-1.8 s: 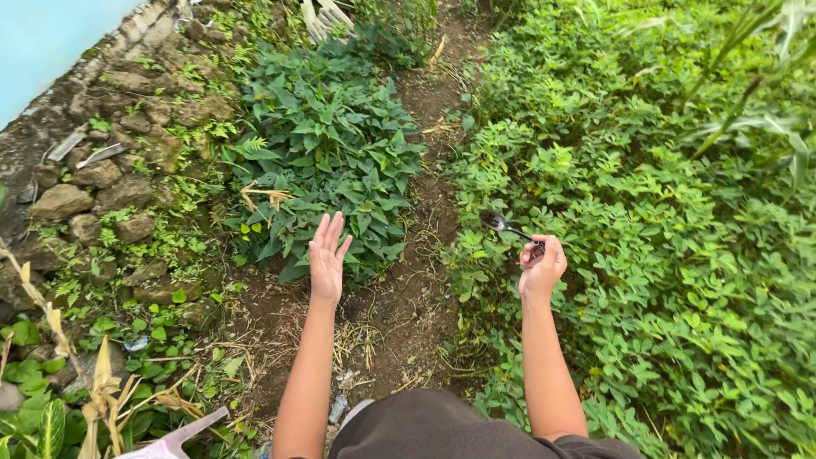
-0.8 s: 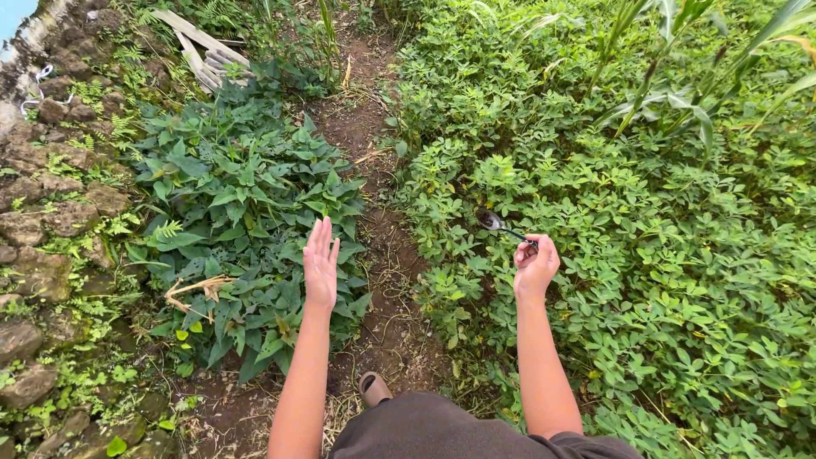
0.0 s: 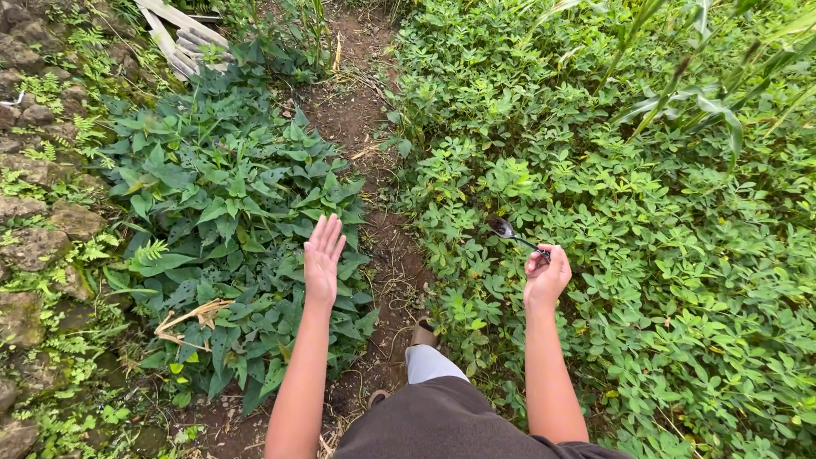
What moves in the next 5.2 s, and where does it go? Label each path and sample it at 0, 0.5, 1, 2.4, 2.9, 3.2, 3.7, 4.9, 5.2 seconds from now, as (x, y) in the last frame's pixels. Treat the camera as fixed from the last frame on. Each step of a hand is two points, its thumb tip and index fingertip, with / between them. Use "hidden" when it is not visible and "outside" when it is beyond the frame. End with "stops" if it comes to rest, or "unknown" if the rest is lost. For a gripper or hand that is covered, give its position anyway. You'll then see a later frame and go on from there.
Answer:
metal spoon: (520, 240) (500, 145) (486, 116) (436, 11) outside outside outside outside outside
left hand: (305, 238)/(324, 213) (318, 140)/(333, 124) (323, 110)/(333, 101) (302, 2)/(315, 2) outside outside outside outside outside
right hand: (561, 247)/(543, 247) (537, 150)/(522, 153) (522, 117)/(507, 119) (460, 13)/(450, 16) outside outside outside outside outside

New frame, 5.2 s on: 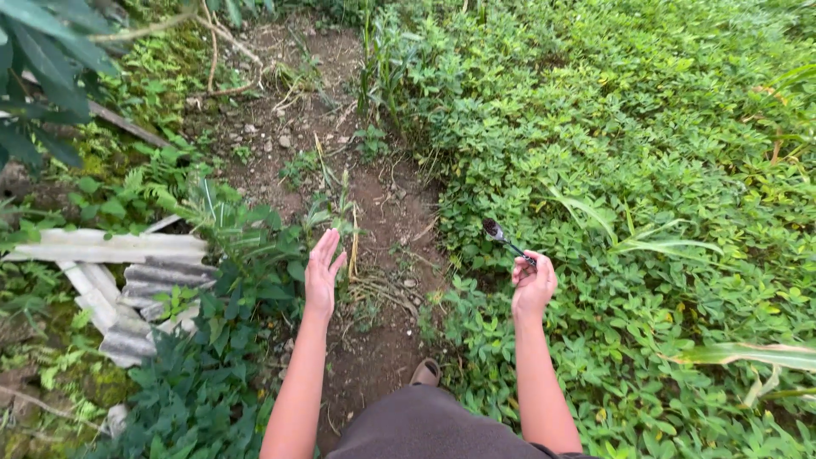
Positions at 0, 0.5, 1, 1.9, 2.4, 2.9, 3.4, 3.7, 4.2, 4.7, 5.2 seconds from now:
metal spoon: (507, 244) (512, 195) (509, 167) (462, 108) (479, 90) (519, 65) (564, 68) (582, 82) (597, 100) (577, 100) (580, 92)
left hand: (311, 249)/(329, 229) (363, 188)/(377, 177) (346, 151)/(356, 142) (315, 84)/(328, 78) (350, 49)/(362, 46) (405, 15)/(415, 18) (461, 9)/(472, 13) (485, 13)/(498, 19) (522, 15)/(536, 24) (525, 14)/(539, 23) (516, 2)/(532, 15)
right hand: (546, 256)/(530, 252) (545, 205)/(532, 202) (539, 173)/(527, 172) (487, 110)/(477, 110) (502, 97)/(494, 97) (540, 72)/(531, 72) (583, 78)/(575, 78) (599, 95)/(592, 94) (605, 113)/(600, 111) (575, 111)/(574, 110) (577, 102)/(577, 102)

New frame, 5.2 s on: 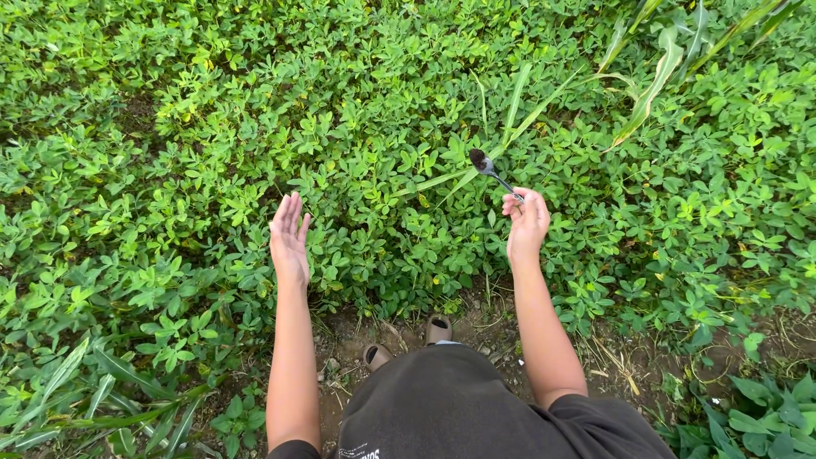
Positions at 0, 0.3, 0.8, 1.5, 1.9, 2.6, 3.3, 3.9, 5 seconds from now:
metal spoon: (496, 177) (504, 171) (500, 172) (445, 217) (420, 235) (420, 216) hidden hidden (449, 168)
left hand: (269, 218)/(285, 194) (287, 212)/(302, 190) (315, 199)/(329, 184) (331, 233)/(349, 224) (339, 244)/(346, 237) (351, 225)/(362, 221) (361, 210)/(376, 206) (358, 226)/(372, 221) (305, 189)/(313, 177)
right hand: (530, 190)/(516, 187) (535, 185)/(522, 182) (525, 183)/(516, 180) (458, 226)/(455, 222) (432, 240)/(429, 239) (430, 221)/(428, 218) (420, 203)/(423, 203) (431, 228)/(429, 225) (461, 181)/(458, 174)

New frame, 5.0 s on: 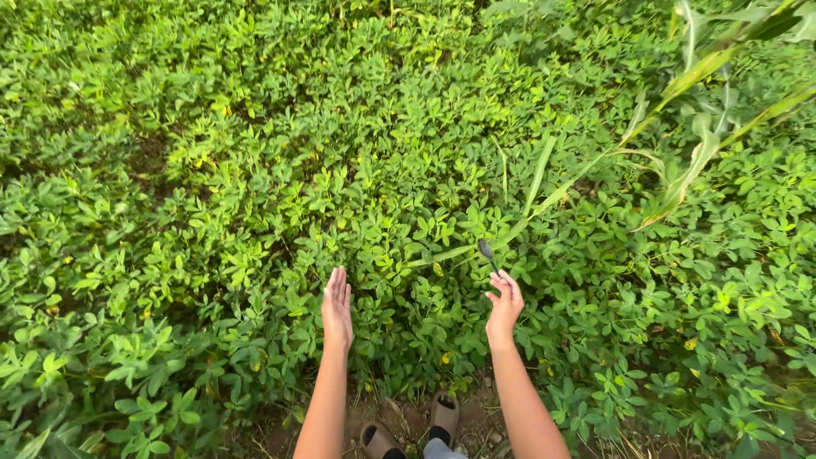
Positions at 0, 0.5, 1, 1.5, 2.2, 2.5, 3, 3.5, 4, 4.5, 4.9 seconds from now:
metal spoon: (491, 261) (552, 222) (627, 259) (759, 334) outside outside outside outside outside outside outside
left hand: (325, 284)/(335, 265) (349, 231)/(364, 204) (414, 244)/(433, 216) (513, 248)/(534, 224) (811, 331)/outside outside outside outside outside outside outside
right hand: (505, 279)/(501, 268) (574, 246)/(568, 236) (657, 298)/(644, 287) (789, 388)/(774, 370) outside outside outside outside outside outside outside

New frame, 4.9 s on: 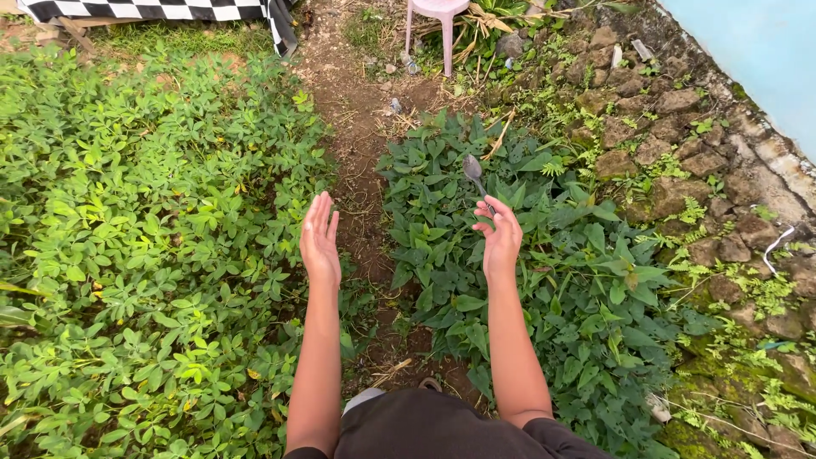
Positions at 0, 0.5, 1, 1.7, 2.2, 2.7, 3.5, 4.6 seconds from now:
metal spoon: (479, 185) (435, 148) (388, 101) (391, 54) (397, 17) outside outside outside
left hand: (305, 217)/(316, 193) (275, 199)/(284, 179) (234, 146)/(243, 129) (251, 89)/(261, 77) (278, 50)/(287, 43) outside outside outside
right hand: (498, 214)/(488, 196) (455, 173)/(444, 158) (400, 131)/(394, 110) (402, 79)/(397, 62) (406, 39)/(401, 24) outside outside outside

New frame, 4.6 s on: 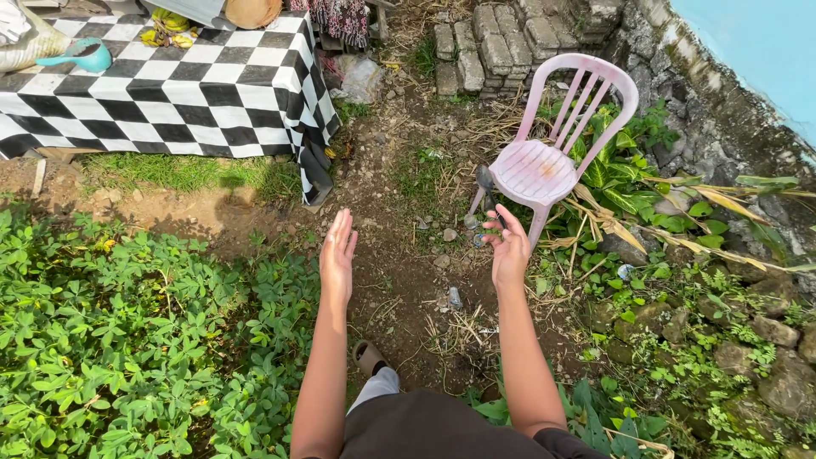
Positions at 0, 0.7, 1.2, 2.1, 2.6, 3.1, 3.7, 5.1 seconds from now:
metal spoon: (491, 196) (434, 115) (417, 51) (377, 34) (288, 6) (231, 1) outside (4, 35)
left hand: (329, 230)/(340, 208) (275, 134)/(287, 122) (286, 74)/(295, 67) (259, 68)/(262, 63) (165, 52)/(167, 48) (120, 59)/(122, 57) (48, 50)/(40, 46) outside
right hand: (505, 229)/(499, 204) (444, 144)/(440, 125) (430, 77)/(424, 60) (395, 52)/(385, 39) (312, 18)/(301, 10) (262, 5)/(249, 2) outside (35, 36)/(17, 34)

